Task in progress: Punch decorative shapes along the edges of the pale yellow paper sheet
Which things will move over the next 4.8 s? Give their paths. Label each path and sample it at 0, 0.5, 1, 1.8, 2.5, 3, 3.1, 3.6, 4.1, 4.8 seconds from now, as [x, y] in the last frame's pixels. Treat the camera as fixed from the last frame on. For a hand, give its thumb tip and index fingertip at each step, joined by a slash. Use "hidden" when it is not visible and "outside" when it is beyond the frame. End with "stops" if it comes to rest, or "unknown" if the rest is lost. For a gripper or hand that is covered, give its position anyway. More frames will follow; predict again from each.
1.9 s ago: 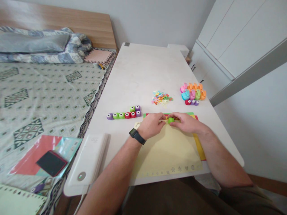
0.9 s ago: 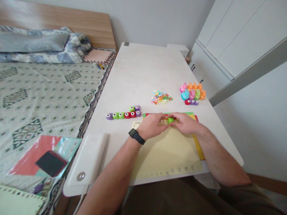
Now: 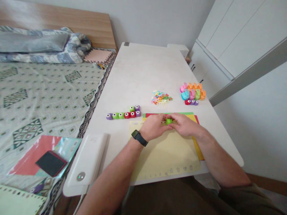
small green paper punch: [169, 121] [168, 121] [169, 121] [171, 112] [171, 105] [170, 103] [169, 104] [187, 102] [203, 103] [201, 103]
left hand: [172, 127]/[168, 120] [171, 126]/[167, 121] [171, 128]/[168, 119] [164, 124]/[164, 121] stops
right hand: [169, 125]/[164, 120] [169, 125]/[163, 120] [169, 125]/[164, 118] [173, 111]/[170, 111] [171, 105]/[171, 105] [169, 105]/[170, 103] [169, 104]/[170, 103] [187, 104]/[189, 98] [203, 105]/[203, 100] [200, 105]/[200, 101]

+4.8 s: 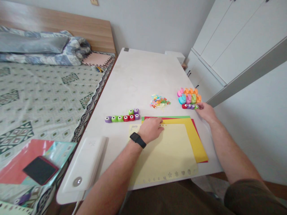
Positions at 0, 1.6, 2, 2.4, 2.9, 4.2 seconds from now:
small green paper punch: [131, 112] [131, 112] [131, 112] [130, 112] [130, 105] [170, 121]
right hand: [196, 109]/[196, 105] [193, 102]/[195, 97] [145, 107]/[144, 103] [131, 113]/[132, 110] [132, 106]/[132, 104] [172, 124]/[170, 119]

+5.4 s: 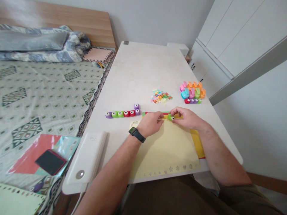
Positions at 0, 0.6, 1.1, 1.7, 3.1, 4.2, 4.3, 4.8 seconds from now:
left hand: [162, 120]/[163, 119] [162, 120]/[164, 119] [162, 121]/[165, 119] [163, 120]/[165, 119] [163, 120]/[165, 119] [173, 127]/[169, 120] stops
right hand: [174, 121]/[172, 116] [172, 122]/[168, 116] [172, 124]/[167, 116] [171, 125]/[167, 118] [170, 124]/[167, 119] [170, 124]/[167, 121] stops

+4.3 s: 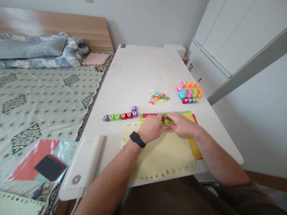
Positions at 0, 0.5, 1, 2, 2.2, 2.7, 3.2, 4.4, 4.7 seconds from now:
left hand: [170, 128]/[166, 120] [169, 127]/[165, 120] [169, 127]/[165, 120] [160, 122]/[162, 121] stops

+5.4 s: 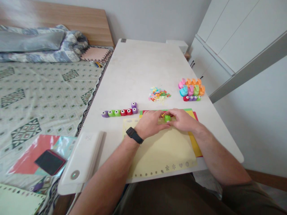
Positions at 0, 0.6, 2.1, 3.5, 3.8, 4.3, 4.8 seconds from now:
small green paper punch: [168, 118] [168, 118] [168, 119] [168, 119] [168, 120] [167, 119] [171, 109]
left hand: [169, 126]/[167, 115] [162, 120]/[165, 116] [161, 120]/[164, 117] [172, 128]/[168, 116] [171, 127]/[168, 119] [171, 127]/[168, 116] [164, 122]/[164, 115]
right hand: [167, 123]/[165, 118] [168, 124]/[165, 118] [168, 124]/[166, 118] [168, 124]/[165, 119] [168, 124]/[164, 120] [168, 124]/[164, 119] [169, 114]/[168, 109]

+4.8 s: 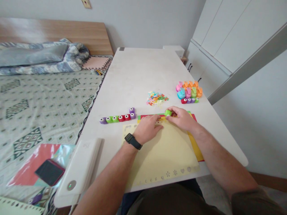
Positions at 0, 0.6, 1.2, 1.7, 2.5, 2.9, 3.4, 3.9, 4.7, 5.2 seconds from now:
small green paper punch: [168, 113] [168, 108] [172, 105] [175, 103] [167, 104] stops
right hand: [166, 118]/[166, 113] [170, 106]/[167, 110] [176, 101]/[169, 108] [178, 99]/[173, 105] [166, 102]/[170, 104] [167, 102]/[171, 104] [167, 101]/[170, 105] [167, 102]/[170, 105] [169, 99]/[170, 104] [168, 101]/[171, 104]

